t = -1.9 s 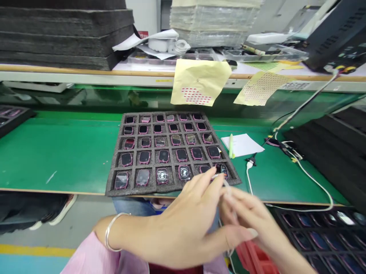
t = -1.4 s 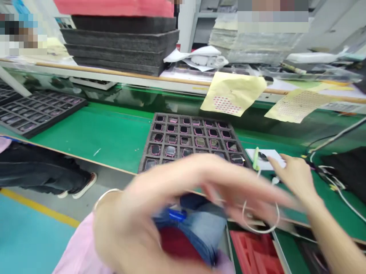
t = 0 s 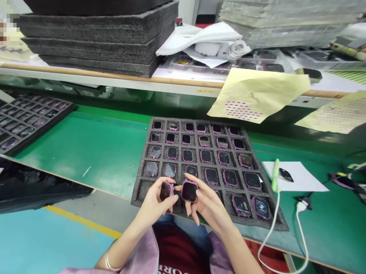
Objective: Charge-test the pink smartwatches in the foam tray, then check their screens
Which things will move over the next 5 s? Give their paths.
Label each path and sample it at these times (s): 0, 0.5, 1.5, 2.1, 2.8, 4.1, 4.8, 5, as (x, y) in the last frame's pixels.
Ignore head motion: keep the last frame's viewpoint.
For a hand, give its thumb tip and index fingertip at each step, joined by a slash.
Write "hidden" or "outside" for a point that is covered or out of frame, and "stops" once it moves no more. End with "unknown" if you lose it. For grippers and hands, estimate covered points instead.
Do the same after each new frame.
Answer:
pink smartwatch: (166, 191) (168, 196) (169, 198) (168, 199) (166, 201) (168, 197) (164, 198) (161, 198)
pink smartwatch: (189, 191) (192, 197) (192, 201) (195, 202) (196, 203) (193, 197) (188, 197) (183, 195)
left hand: (179, 194)/(174, 182) (178, 199)/(174, 181) (178, 201)/(177, 189) (179, 200)/(176, 191) (176, 203)/(174, 191) (170, 198)/(173, 184) (168, 196)/(169, 184) (163, 195)/(166, 185)
right hand: (194, 191)/(186, 174) (198, 197)/(188, 183) (196, 201)/(186, 187) (199, 203)/(189, 188) (202, 205)/(192, 189) (195, 198)/(190, 180) (191, 200)/(187, 179) (181, 205)/(183, 177)

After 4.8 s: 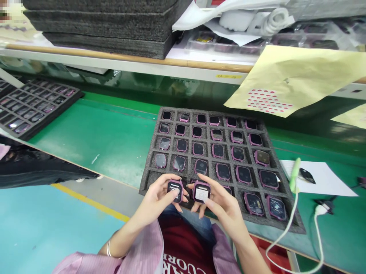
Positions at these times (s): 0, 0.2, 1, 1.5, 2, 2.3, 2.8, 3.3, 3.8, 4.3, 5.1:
pink smartwatch: (174, 191) (170, 191) (168, 187) (188, 197) (175, 192) (176, 190) (179, 188) (180, 194) (179, 194) stops
pink smartwatch: (201, 193) (195, 190) (177, 187) hidden hidden hidden hidden hidden hidden hidden hidden
pink smartwatch: hidden hidden (198, 191) (225, 201) (205, 199) (215, 199) (213, 193) (216, 197) (221, 201) (218, 202) (212, 199)
left hand: (179, 190)/(180, 178) (174, 189)/(176, 178) (176, 193)/(173, 175) (201, 201)/(192, 183) (188, 196)/(183, 183) (187, 192)/(183, 180) (189, 191)/(185, 179) (188, 197)/(188, 185) (186, 198)/(186, 185) (184, 200)/(185, 187) (188, 199)/(183, 179)
right hand: (204, 196)/(199, 174) (192, 200)/(195, 171) (195, 190)/(194, 182) (229, 202)/(214, 178) (210, 202)/(201, 181) (222, 194)/(204, 179) (220, 192)/(204, 176) (224, 193)/(207, 179) (229, 197)/(210, 183) (228, 199)/(207, 183) (220, 198)/(201, 181)

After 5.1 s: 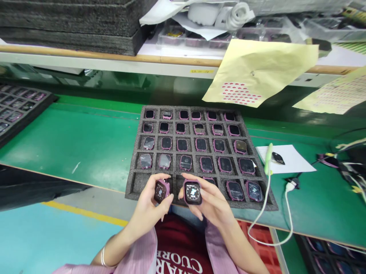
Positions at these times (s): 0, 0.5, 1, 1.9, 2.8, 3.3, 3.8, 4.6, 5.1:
left hand: (172, 195)/(167, 176) (164, 193)/(167, 177) (166, 193)/(168, 178) (172, 197)/(170, 183) (169, 197)/(168, 184) (168, 196)/(165, 184) (168, 197)/(165, 183) (164, 194)/(168, 177) (169, 200)/(168, 182)
right hand: (200, 189)/(184, 175) (193, 191)/(188, 169) (190, 190)/(187, 169) (196, 196)/(186, 179) (197, 200)/(186, 181) (199, 200)/(188, 182) (199, 198)/(187, 179) (190, 193)/(186, 172) (190, 198)/(185, 181)

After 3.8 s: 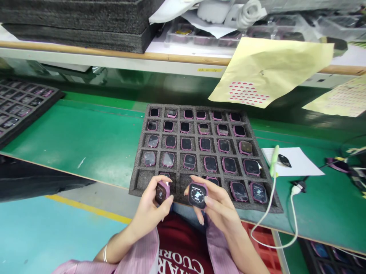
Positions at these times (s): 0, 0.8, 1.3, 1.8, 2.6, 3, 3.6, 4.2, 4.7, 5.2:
pink smartwatch: (197, 195) (194, 190) (191, 191) (191, 195) (193, 196) (192, 194) (194, 196) (193, 192) (193, 191) (190, 193)
left hand: (173, 195)/(169, 181) (168, 192)/(173, 176) (173, 197)/(173, 181) (171, 199)/(172, 185) (170, 195)/(168, 182) (169, 195)/(167, 182) (168, 196)/(164, 182) (167, 192)/(170, 172) (172, 193)/(171, 173) (172, 196)/(171, 180)
right hand: (204, 197)/(192, 178) (195, 192)/(190, 171) (195, 197)/(189, 180) (195, 200)/(188, 180) (197, 200)/(189, 181) (196, 198)/(187, 179) (199, 199)/(190, 180) (193, 194)/(189, 173) (194, 193)/(190, 171) (195, 197)/(187, 177)

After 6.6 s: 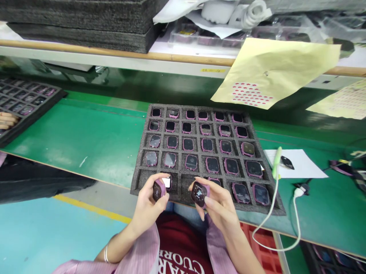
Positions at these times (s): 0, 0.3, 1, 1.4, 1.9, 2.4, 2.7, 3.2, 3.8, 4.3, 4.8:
pink smartwatch: (159, 190) (158, 189) (163, 189) (169, 190) (169, 190) (164, 194) (166, 194) (166, 193) (165, 195) (164, 192) (164, 202)
pink smartwatch: (200, 193) (200, 194) (195, 192) (194, 190) (194, 190) (190, 194) (190, 195) (190, 194) (192, 195) (194, 196) (196, 214)
left hand: (168, 192)/(167, 176) (167, 190)/(164, 174) (168, 192)/(168, 174) (168, 192)/(173, 175) (170, 191)/(173, 175) (174, 196)/(173, 183) (174, 197)/(173, 184) (174, 196)/(173, 182) (175, 196)/(172, 183) (174, 195)/(171, 182) (176, 212)/(171, 186)
right hand: (205, 197)/(198, 179) (206, 196)/(197, 178) (201, 194)/(190, 176) (195, 191)/(190, 171) (193, 190)/(189, 170) (191, 200)/(185, 179) (193, 201)/(187, 181) (192, 200)/(186, 181) (195, 201)/(189, 181) (197, 202)/(190, 181) (201, 221)/(191, 189)

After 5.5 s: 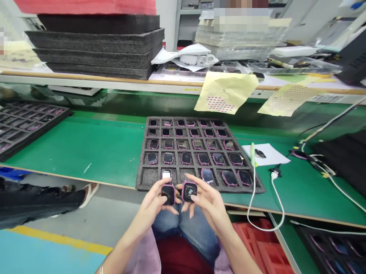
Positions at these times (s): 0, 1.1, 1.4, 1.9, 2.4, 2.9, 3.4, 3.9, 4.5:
pink smartwatch: (168, 195) (173, 167) (176, 168) (176, 172) (175, 174) (173, 174) (177, 169) (177, 171) (174, 176)
pink smartwatch: (189, 191) (195, 162) (197, 162) (197, 166) (199, 167) (203, 168) (196, 168) (197, 170) (193, 170)
left hand: (168, 194)/(171, 178) (180, 169)/(177, 158) (182, 169)/(180, 158) (181, 174)/(181, 163) (181, 175)/(180, 165) (179, 175)/(177, 165) (179, 171)/(177, 158) (178, 170)/(177, 160) (182, 177)/(180, 169)
right hand: (191, 194)/(187, 172) (199, 161)/(190, 152) (202, 162)/(193, 153) (203, 165)/(194, 156) (205, 166)/(195, 157) (209, 168)/(198, 158) (198, 172)/(192, 157) (198, 171)/(193, 157) (198, 171)/(190, 162)

